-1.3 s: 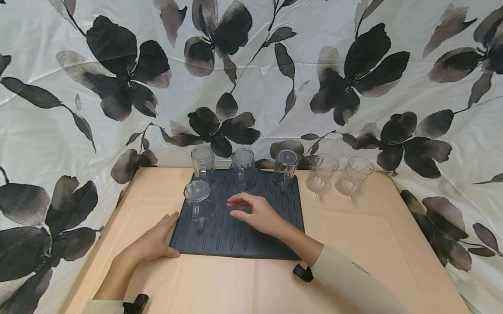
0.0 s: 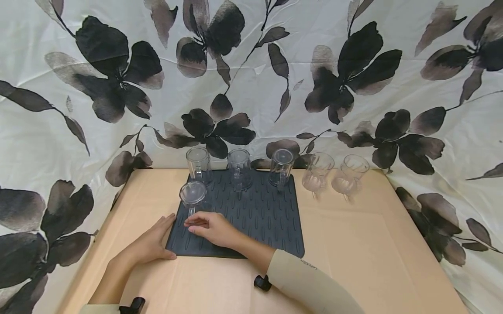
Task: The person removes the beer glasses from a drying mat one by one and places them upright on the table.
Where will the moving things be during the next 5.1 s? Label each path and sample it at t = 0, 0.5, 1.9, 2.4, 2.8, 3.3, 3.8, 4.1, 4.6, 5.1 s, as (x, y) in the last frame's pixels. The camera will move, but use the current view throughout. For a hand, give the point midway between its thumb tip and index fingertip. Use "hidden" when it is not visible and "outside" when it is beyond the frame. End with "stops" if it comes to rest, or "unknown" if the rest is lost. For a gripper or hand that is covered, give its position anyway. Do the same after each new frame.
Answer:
clear glass beer mug: (196, 200) (196, 200) (233, 166) (274, 149) (291, 148) (309, 139) (314, 132) (312, 133) (307, 135) (300, 142)
left hand: (174, 238) (174, 238) (174, 239) (174, 239) (175, 235) (180, 208) (211, 175) (238, 157) (273, 139) (280, 145)
right hand: (183, 227) (188, 224) (231, 196) (272, 181) (292, 179) (310, 171) (318, 164) (317, 163) (307, 166) (301, 174)

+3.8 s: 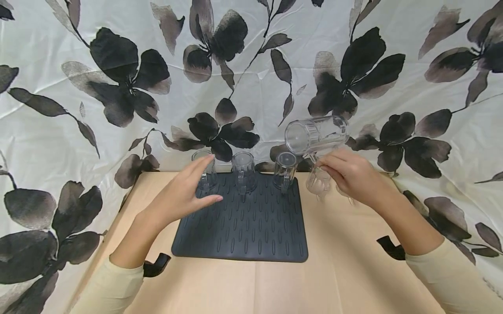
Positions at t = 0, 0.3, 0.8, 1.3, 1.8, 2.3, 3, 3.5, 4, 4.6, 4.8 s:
clear glass beer mug: (316, 135) (314, 136) (309, 138) (302, 144) (298, 142) (297, 141) (292, 142) (293, 139) (296, 137) (309, 142) (316, 142)
left hand: (215, 177) (241, 159) (275, 142) (282, 147) (277, 149) (274, 151) (270, 154) (271, 157) (275, 154) (277, 159) (269, 162)
right hand: (320, 166) (319, 166) (309, 168) (303, 176) (303, 172) (324, 157) (316, 163) (316, 162) (315, 162) (314, 170) (319, 170)

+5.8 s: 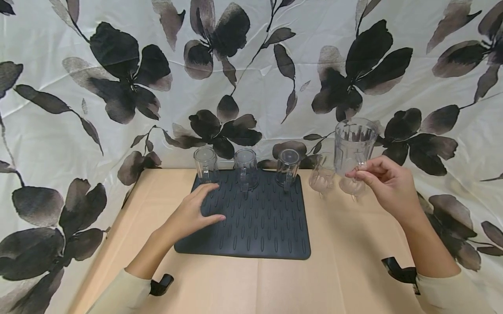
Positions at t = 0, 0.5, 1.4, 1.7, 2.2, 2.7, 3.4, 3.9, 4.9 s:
clear glass beer mug: (354, 147) (361, 162) (396, 162) (398, 164) (396, 166) (389, 170) (388, 173) stops
left hand: (219, 202) (192, 229) (182, 238) (184, 238) unknown
right hand: (359, 174) (367, 186) (396, 185) (397, 183) (398, 181) (393, 181) (393, 189) (394, 189) (395, 177)

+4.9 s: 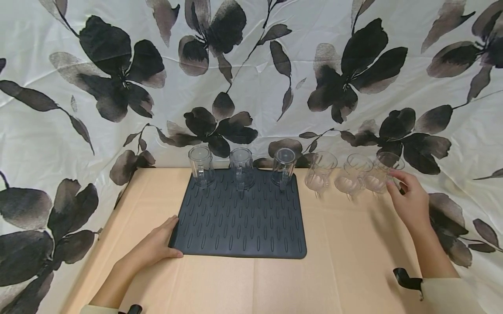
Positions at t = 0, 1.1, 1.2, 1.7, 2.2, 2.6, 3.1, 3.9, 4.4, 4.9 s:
clear glass beer mug: (283, 167) (283, 167) (283, 167) (283, 167) (283, 168) (283, 167) (281, 164) (304, 141) (319, 138) (326, 141)
right hand: (390, 176) (299, 175) (297, 174) (285, 177) (281, 180) (281, 181) (280, 180) (303, 165) (321, 166) (331, 173)

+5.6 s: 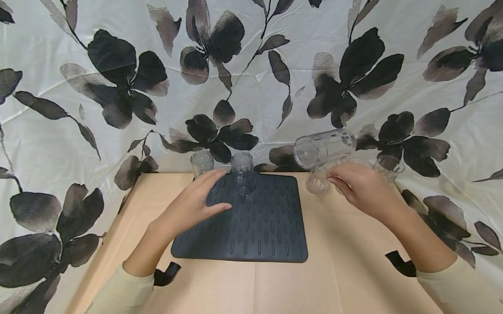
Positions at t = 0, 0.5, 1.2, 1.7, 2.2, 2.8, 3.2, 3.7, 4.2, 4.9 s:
clear glass beer mug: (324, 149) (319, 153) (311, 159) (304, 158) (297, 155) (297, 154) (294, 158) (297, 153) (304, 155) (321, 181)
left hand: (225, 190) (271, 163) (290, 163) (285, 164) (277, 162) (275, 166) (275, 172) (278, 167) (277, 166) (251, 186)
right hand: (329, 181) (317, 186) (306, 190) (303, 190) (324, 175) (320, 175) (318, 177) (316, 176) (322, 181) (336, 208)

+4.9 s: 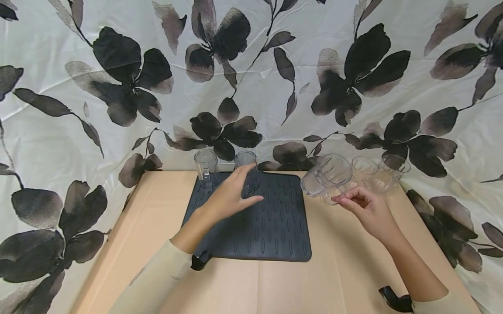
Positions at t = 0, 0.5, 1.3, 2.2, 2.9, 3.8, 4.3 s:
clear glass beer mug: (326, 176) (332, 194) (332, 204) stops
left hand: (257, 182) (239, 196) (196, 221) (181, 243) stops
right hand: (341, 203) (343, 220) (344, 229) (340, 229) (338, 228) (354, 199) (314, 177)

